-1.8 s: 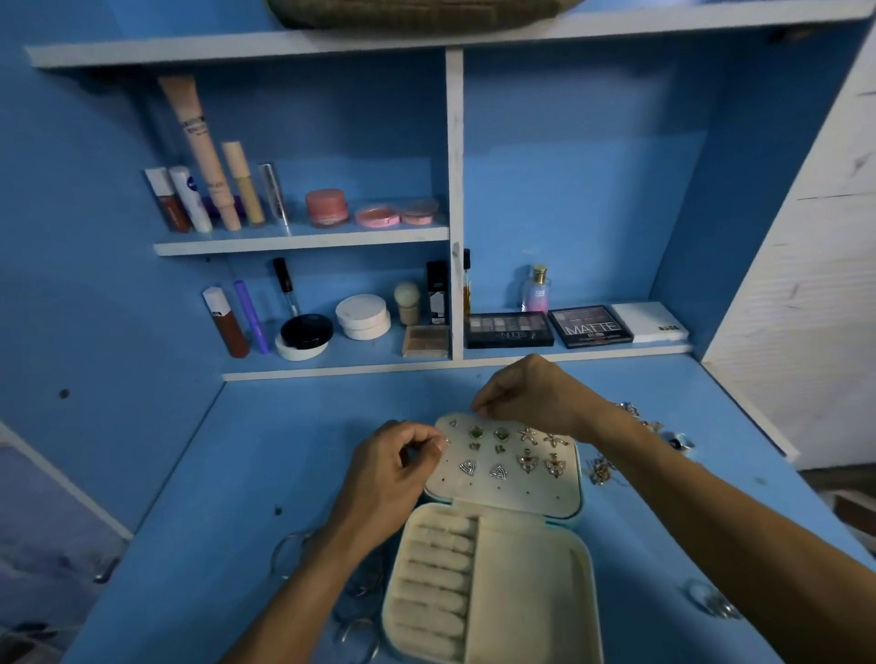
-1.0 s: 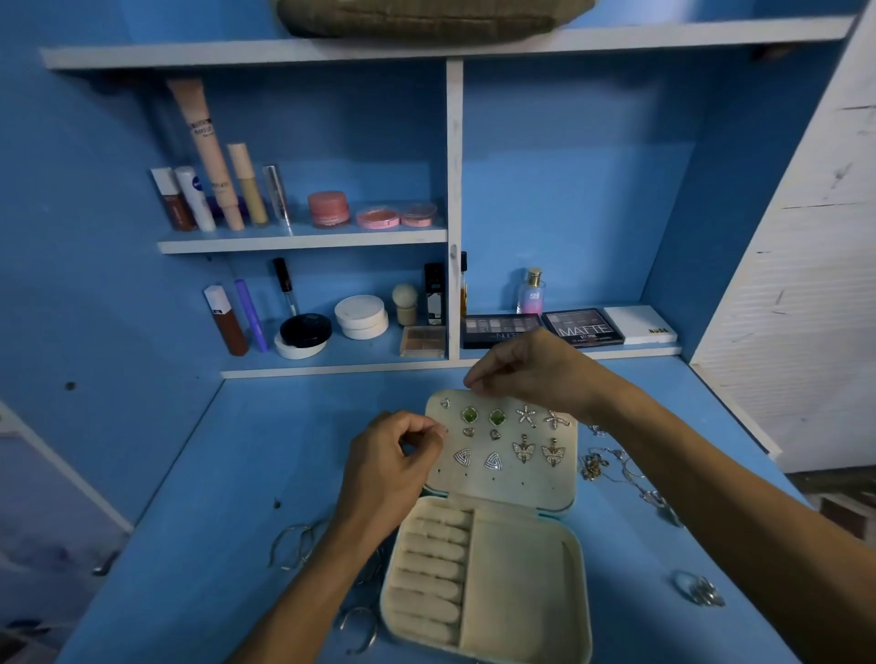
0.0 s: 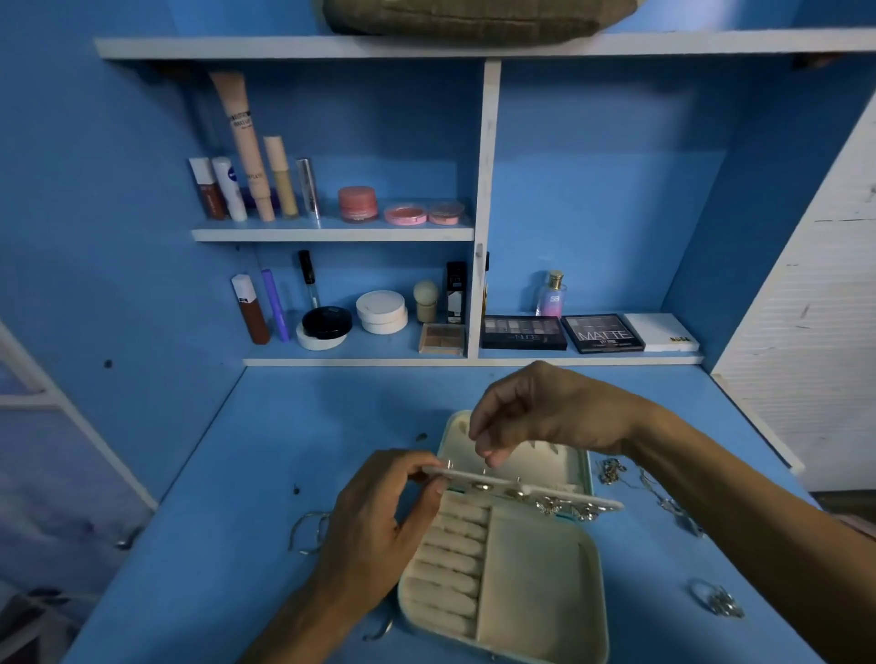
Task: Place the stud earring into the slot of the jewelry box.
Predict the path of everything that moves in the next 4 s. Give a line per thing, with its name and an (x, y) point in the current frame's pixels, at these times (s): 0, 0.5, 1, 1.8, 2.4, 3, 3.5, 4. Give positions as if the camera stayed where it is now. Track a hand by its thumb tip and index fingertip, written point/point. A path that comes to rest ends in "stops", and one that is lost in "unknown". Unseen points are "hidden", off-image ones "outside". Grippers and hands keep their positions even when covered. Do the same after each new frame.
cream jewelry box with hinged earring panel: (520, 493) (513, 519) (513, 524) stops
left hand: (441, 478)/(440, 461) (426, 500)/(427, 483) (430, 501)/(428, 484) (431, 494)/(425, 487) (427, 489)/(422, 486) (427, 490)/(425, 484) (426, 490)/(422, 490) (425, 493)/(419, 492)
right hand: (496, 448)/(478, 440) (451, 480)/(444, 474) (454, 489)/(444, 482) (448, 491)/(439, 491) (443, 488)/(437, 495) (440, 490)/(439, 491) stops

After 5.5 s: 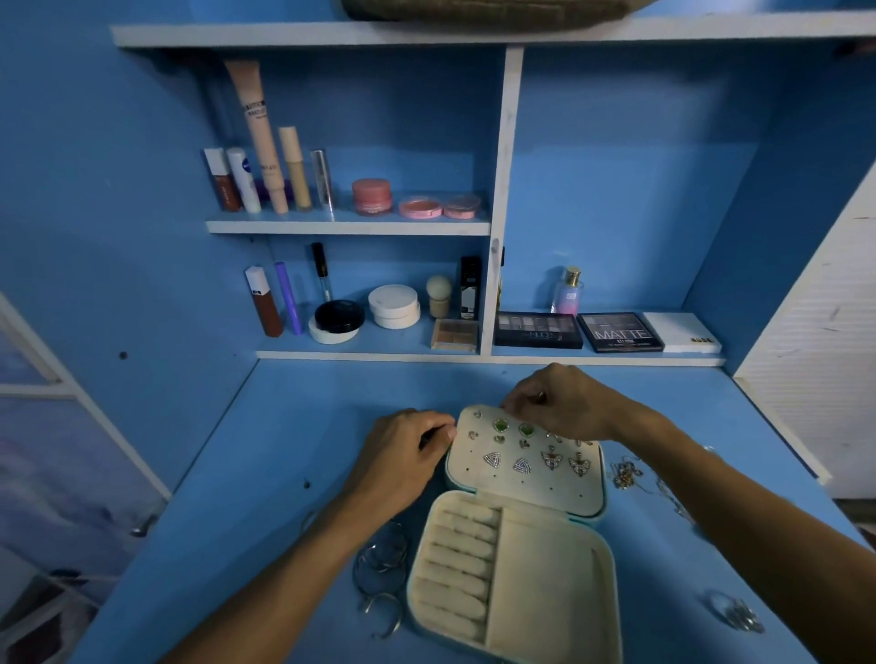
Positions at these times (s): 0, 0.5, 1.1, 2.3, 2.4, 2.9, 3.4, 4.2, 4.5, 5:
cream jewelry box with hinged earring panel: (526, 468) (523, 478) (523, 478) (523, 478) (523, 478) (523, 478) (523, 478) (525, 483) (521, 487) (510, 466)
small elongated stud earring: (414, 455) (414, 455) hidden (456, 417) (456, 417) (460, 417) hidden hidden hidden (471, 450)
left hand: (451, 424)/(455, 425) (312, 445)/(323, 447) (317, 458)/(326, 452) (429, 434)/(440, 431) (439, 429)/(450, 429) (456, 425)/(463, 423) (452, 415)/(465, 416) (453, 409)/(468, 401) (453, 410)/(467, 399) (425, 415)/(441, 403)
right hand: (514, 400)/(499, 407) (469, 404)/(453, 407) (415, 441)/(405, 440) (473, 421)/(460, 407) (483, 408)/(463, 405) (471, 423)/(466, 416) (483, 444)/(475, 455) (487, 433)/(478, 452) (475, 434)/(471, 435) (482, 421)/(471, 426)

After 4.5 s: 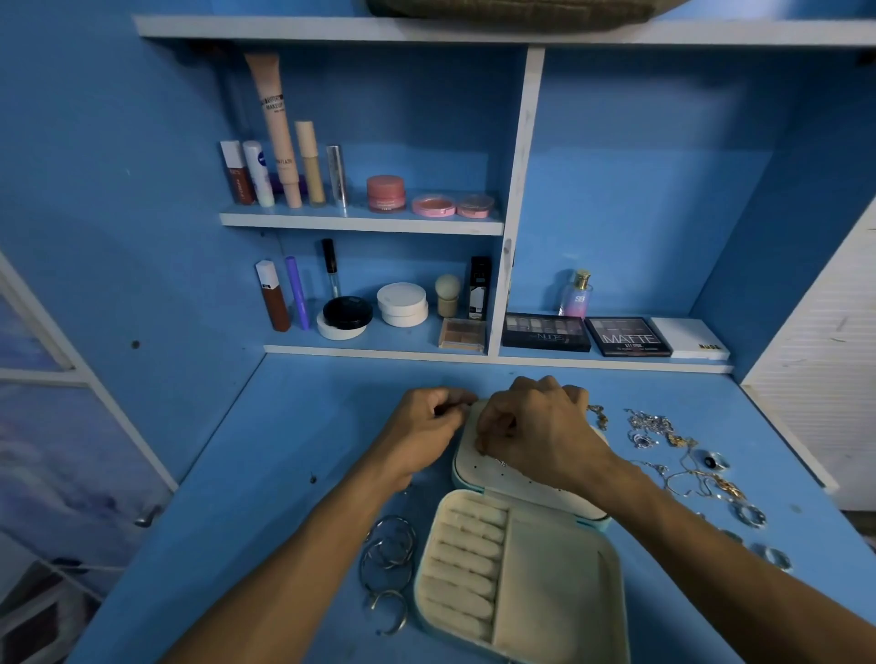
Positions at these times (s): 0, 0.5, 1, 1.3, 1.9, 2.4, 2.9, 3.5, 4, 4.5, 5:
cream jewelry box with hinged earring panel: (530, 487) (520, 466) (520, 466) (520, 466) (520, 466) (520, 466) (520, 466) (544, 463) (547, 457) (549, 453) (552, 472)
left hand: (461, 409)/(476, 398) (434, 413)/(451, 402) (301, 420)/(316, 407) (296, 423)/(312, 407) (285, 421)/(299, 405) (298, 421)/(311, 408) (449, 413)/(454, 415) (483, 426)/(477, 405) (483, 447)/(479, 395) (481, 442)/(481, 388) (473, 464)/(467, 441)
right hand: (484, 433)/(480, 434) (491, 420)/(480, 425) (408, 404)/(400, 410) (371, 417)/(367, 422) (334, 434)/(333, 434) (361, 424)/(358, 427) (487, 398)/(473, 401) (544, 387)/(534, 387) (554, 362)/(547, 361) (545, 371)/(536, 365) (524, 389)/(513, 386)

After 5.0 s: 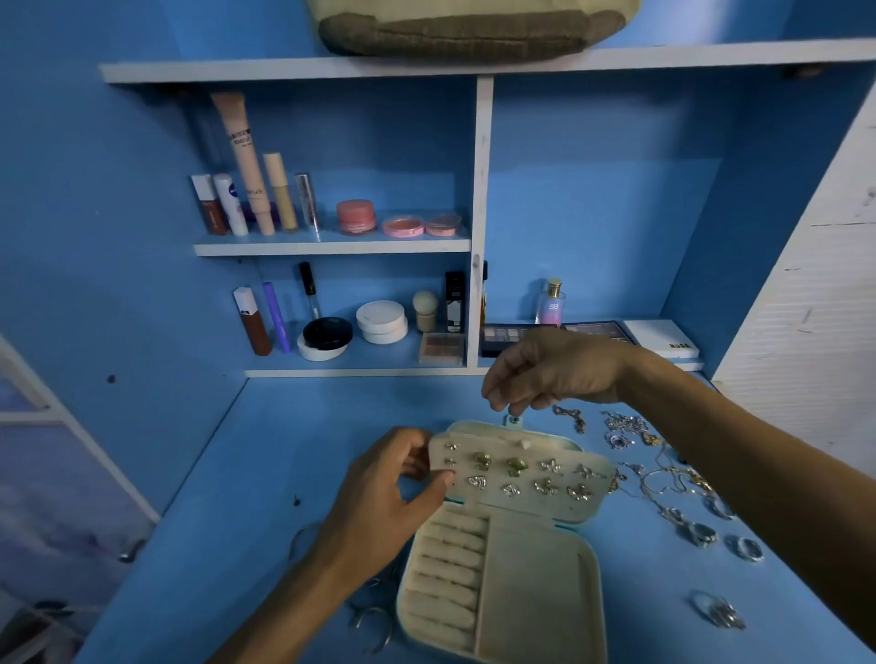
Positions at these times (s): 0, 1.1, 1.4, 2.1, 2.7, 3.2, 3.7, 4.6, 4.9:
cream jewelry box with hinged earring panel: (519, 479) (508, 533) (509, 536) (506, 531) (505, 506) (514, 462) (512, 472) stops
left hand: (450, 476)/(443, 454) (442, 518)/(422, 500) (444, 513)/(425, 497) (441, 512)/(421, 496) (438, 495)/(425, 475) (451, 455)/(442, 414) (404, 442)/(411, 431) (426, 445)/(430, 438) (409, 430)/(405, 427)
right hand: (496, 399)/(486, 397) (455, 496)/(445, 489) (454, 498)/(443, 492) (448, 492)/(440, 498) (461, 479)/(443, 480) (502, 394)/(492, 408) (501, 413)/(489, 419) stops

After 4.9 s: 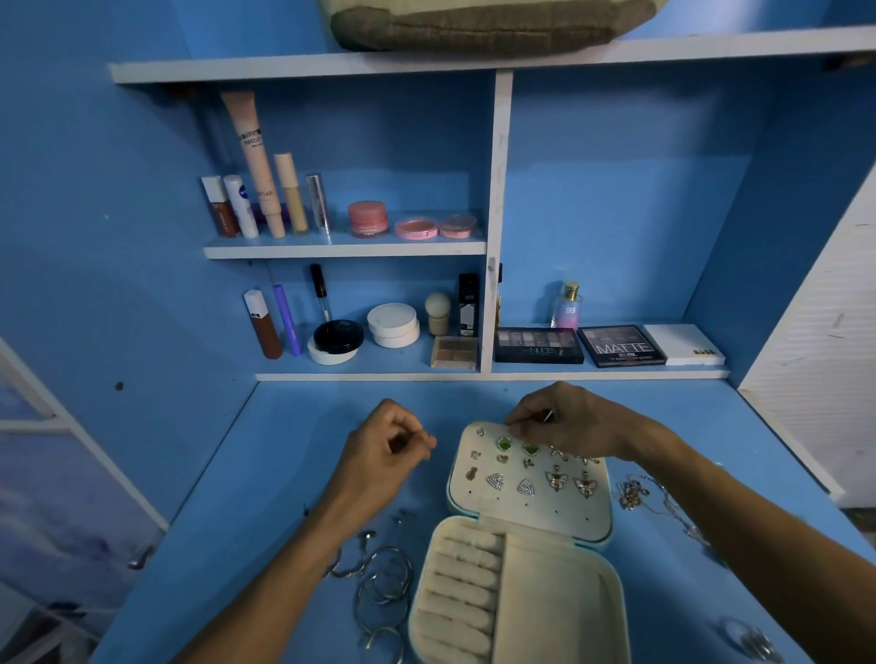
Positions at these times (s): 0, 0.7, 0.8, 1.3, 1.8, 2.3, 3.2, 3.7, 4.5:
left hand: (422, 439)/(418, 436) (448, 451)/(460, 431) (449, 447)/(460, 431) (467, 462)/(456, 466) (467, 472)/(467, 464) (460, 475)/(473, 472) (296, 443)/(297, 438) (295, 449)/(295, 440) (303, 455)/(303, 447)
right hand: (514, 424)/(502, 428) (516, 425)/(504, 428) (515, 425)/(503, 428) (516, 424)/(504, 427) (517, 426)/(505, 428) (516, 427)/(504, 429) (436, 433)/(424, 437) (362, 464)/(359, 468) (366, 454)/(372, 456)

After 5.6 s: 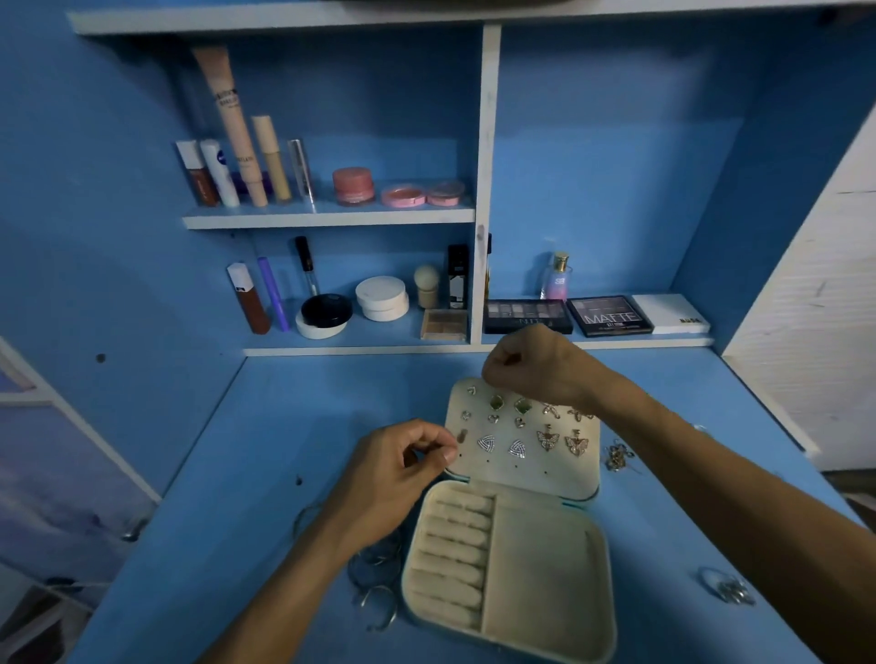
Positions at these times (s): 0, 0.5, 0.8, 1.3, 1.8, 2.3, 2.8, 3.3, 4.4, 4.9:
cream jewelry box with hinged earring panel: (523, 445) (524, 441) (524, 442) (522, 504) (521, 509) (522, 508) (522, 507) (524, 506) (523, 502) (523, 453)
left hand: (449, 448)/(458, 446) (454, 458)/(462, 456) (459, 452)/(441, 434) (448, 476)/(438, 464) (445, 472)/(433, 462) (446, 476)/(433, 465) (446, 475)/(433, 463) (448, 480)/(437, 462) (448, 476)/(438, 462) (453, 463)/(436, 451)
right hand: (488, 370)/(490, 382) (486, 361)/(497, 378) (488, 361)/(494, 379) (480, 422)/(473, 434) (466, 460)/(457, 467) (464, 454)/(455, 460) (464, 454)/(455, 459) (465, 463)/(450, 467) (459, 462)/(458, 468) (483, 404)/(467, 412)

